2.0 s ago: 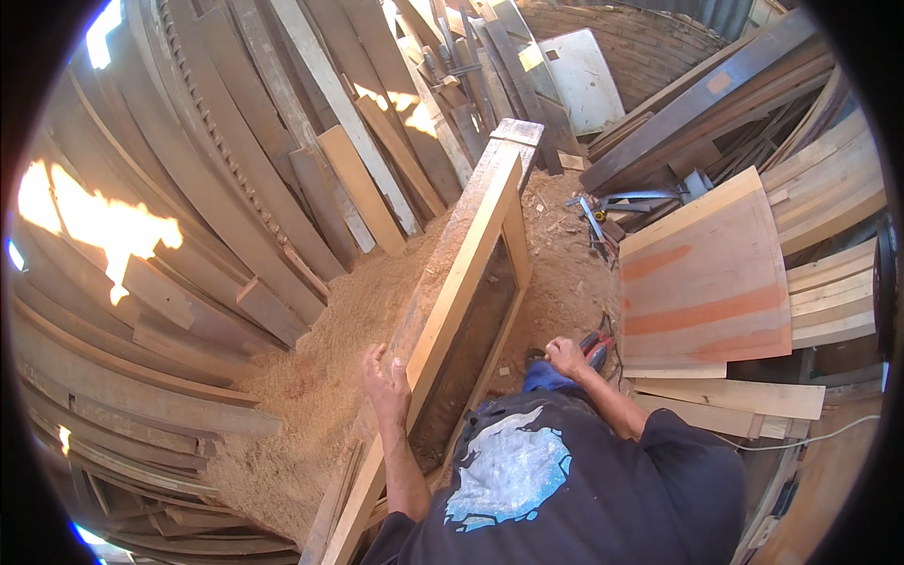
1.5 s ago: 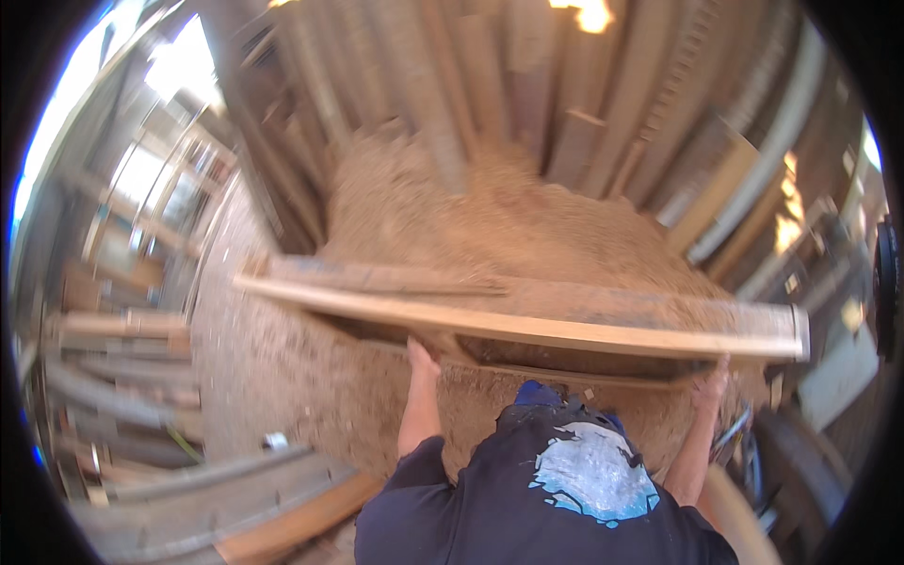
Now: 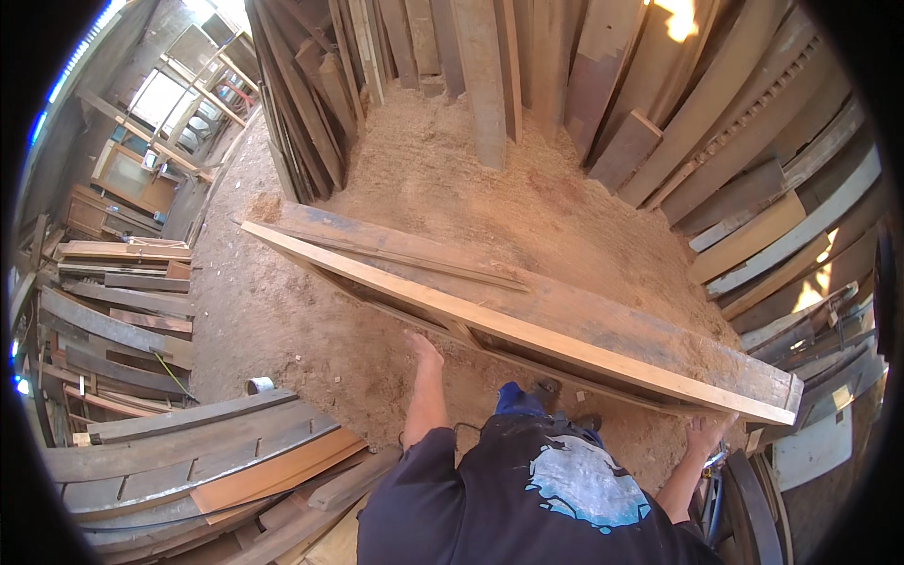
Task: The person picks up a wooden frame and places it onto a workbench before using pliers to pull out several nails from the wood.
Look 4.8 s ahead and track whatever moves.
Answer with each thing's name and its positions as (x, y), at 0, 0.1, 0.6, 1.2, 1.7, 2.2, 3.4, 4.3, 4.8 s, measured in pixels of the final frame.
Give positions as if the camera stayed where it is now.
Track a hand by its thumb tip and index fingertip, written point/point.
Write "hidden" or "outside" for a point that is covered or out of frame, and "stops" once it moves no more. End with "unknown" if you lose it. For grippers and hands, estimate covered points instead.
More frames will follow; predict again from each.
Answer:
long light wooden door frame: (455, 308) (450, 310) (443, 307) (480, 314) (592, 339) (651, 343) (555, 268) (627, 346) (596, 351)
dark metal pincer pliers: (680, 471) (680, 471) (680, 471) (680, 471) (680, 471) (680, 471) (678, 475) (710, 478) (741, 464)
left hand: (401, 327)/(408, 329) (388, 320)/(394, 319) (411, 280)/(380, 291) (468, 296)/(456, 277) (671, 382)/(693, 349) (744, 390)/(754, 367) (743, 377)/(736, 356) (745, 398)/(756, 375) (724, 443)/(735, 425)
right hand: (739, 414)/(720, 412) (733, 408)/(716, 406) (730, 384)/(723, 380) (683, 422)/(666, 419) (587, 494)/(578, 497) (636, 501)/(625, 501) (667, 467)/(666, 474) (690, 481)/(681, 483) (719, 476)/(710, 484)

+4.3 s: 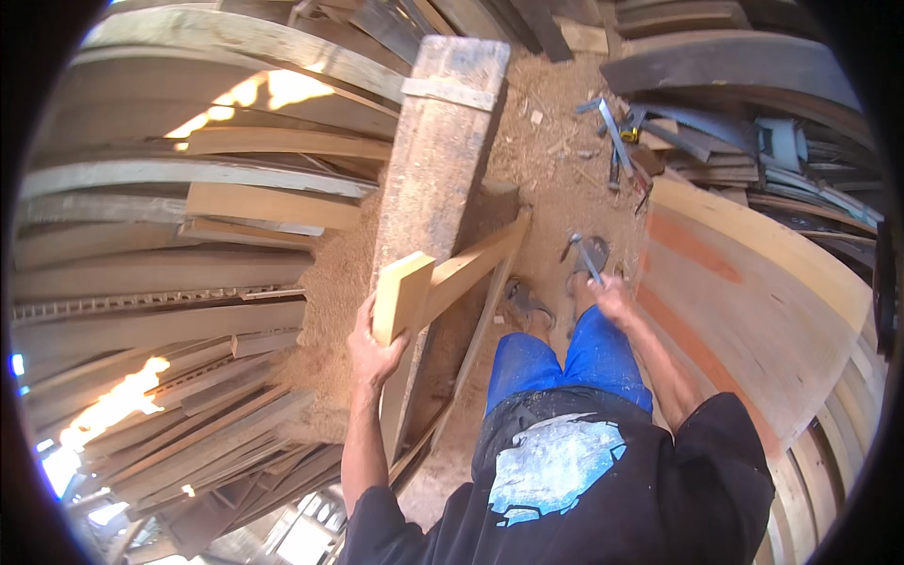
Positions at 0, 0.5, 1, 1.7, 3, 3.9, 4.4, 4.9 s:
long light wooden door frame: (401, 374) (373, 469) stops
dark metal pincer pliers: (589, 263) (504, 349) (476, 361) (469, 343) (472, 332) (471, 347) (474, 339) (539, 342)
left hand: (403, 330)/(376, 298) (475, 350)/(449, 333) (473, 305)/(475, 293) (463, 299)/(473, 293) (413, 359)/(388, 362) (416, 356)/(388, 357) (419, 356)/(391, 355) (420, 353)/(391, 349)
right hand: (591, 282)/(593, 288) (528, 360)/(545, 360) (495, 364)/(506, 357) (485, 348)/(488, 342) (497, 341)/(503, 333) (484, 351)/(490, 362) (496, 350)/(505, 357) (570, 349)/(594, 351)

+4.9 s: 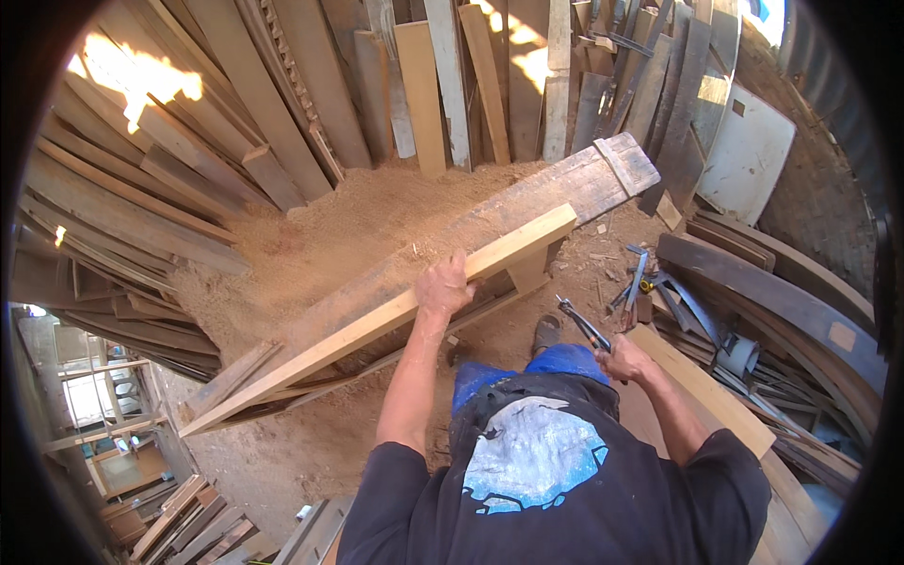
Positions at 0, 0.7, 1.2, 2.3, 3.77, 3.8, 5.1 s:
dark metal pincer pliers: (586, 328) (366, 395) (329, 416) (287, 413) (269, 414) (269, 413) (281, 415)
left hand: (479, 282)/(461, 261) (325, 396)/(323, 393) (313, 446)/(307, 441) (239, 412)/(239, 410) (229, 394)/(230, 392) stops
right hand: (591, 352)/(602, 365) (387, 408)/(395, 397) (347, 430)/(351, 423) (292, 429)/(292, 422) (265, 416)/(263, 419) (265, 415)/(263, 418) (279, 419)/(282, 419)

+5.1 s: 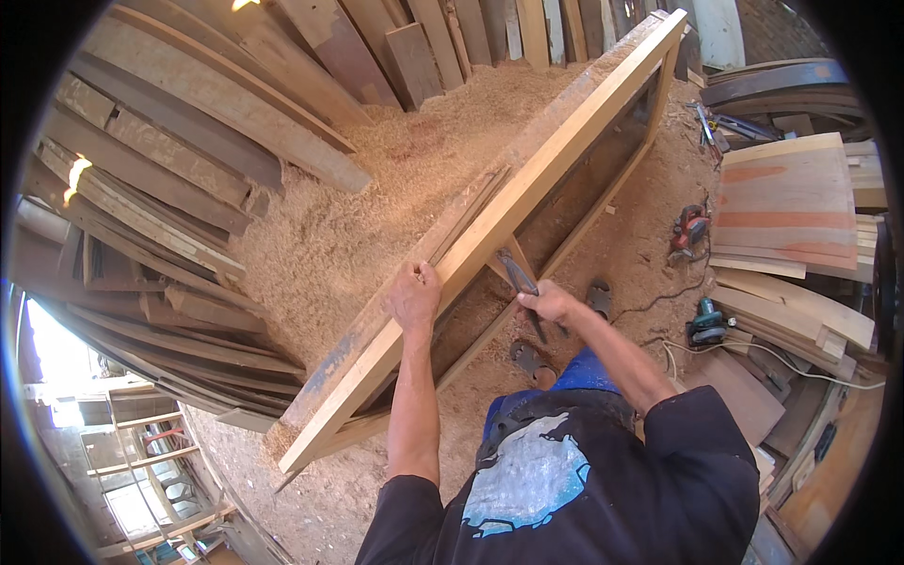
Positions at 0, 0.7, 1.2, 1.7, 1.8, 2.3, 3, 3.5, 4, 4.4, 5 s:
dark metal pincer pliers: (521, 284) (523, 275) (502, 320) (487, 374) (494, 388) (480, 391) (348, 471) (342, 466) (340, 468) (332, 465) (344, 465)
left hand: (424, 266)/(419, 271) (424, 268)/(419, 273) (422, 277)/(420, 274) (453, 378)/(459, 373) (458, 390)/(463, 389) (387, 452)/(382, 452) (275, 433)/(279, 436) (288, 428)/(290, 428) (292, 426)/(299, 423) stops
right hand: (521, 290)/(518, 298) (519, 287)/(524, 300) (502, 340)/(509, 347) (506, 380)/(508, 371) (511, 389)/(512, 379) (490, 400)/(491, 397) (363, 483)/(361, 478) (356, 481)/(355, 479) (345, 480)/(346, 481) (324, 475)/(323, 482) (347, 476)/(353, 481)

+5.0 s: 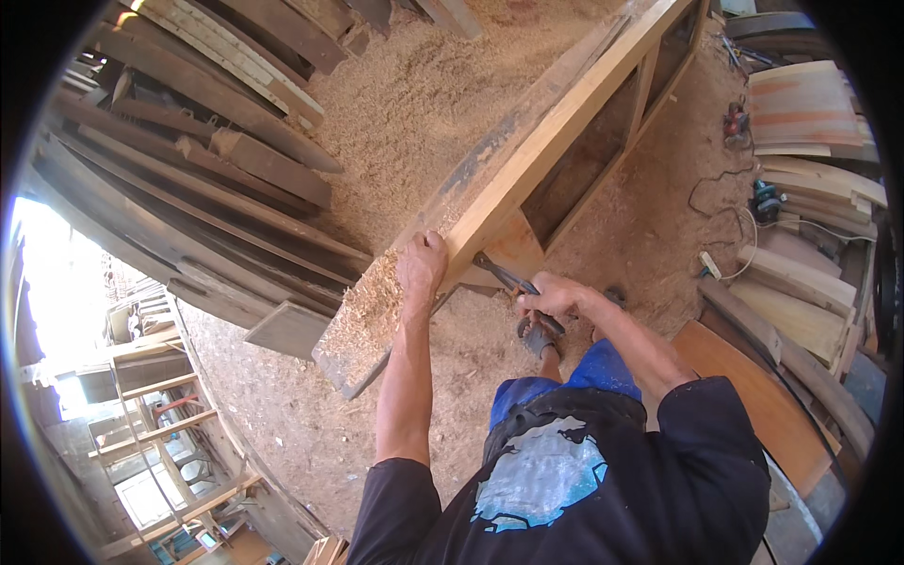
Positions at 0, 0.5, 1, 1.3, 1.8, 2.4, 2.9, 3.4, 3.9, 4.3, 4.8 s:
dark metal pincer pliers: (511, 284) (490, 300) (498, 285) (501, 284) (487, 296) (473, 309) (553, 294) (608, 283) (696, 257) (741, 221) (778, 180)
left hand: (431, 232)/(426, 241) (428, 234)/(424, 243) (427, 233)/(422, 243) (428, 233)/(424, 244) (426, 233)/(420, 243) (426, 234)/(421, 244) (447, 266)/(464, 274) (563, 236)/(590, 248) (673, 199)/(681, 210) (721, 173)/(727, 181) (744, 140)/(742, 134)
right hand: (518, 300)/(522, 311) (483, 320)/(486, 329) (504, 303)/(511, 307) (501, 300)/(508, 312) (482, 308)/(484, 320) (464, 319)/(467, 328) (553, 317)/(559, 317) (627, 315)/(628, 276) (706, 287)/(694, 269) (740, 245)/(731, 222) (775, 197)/(771, 181)

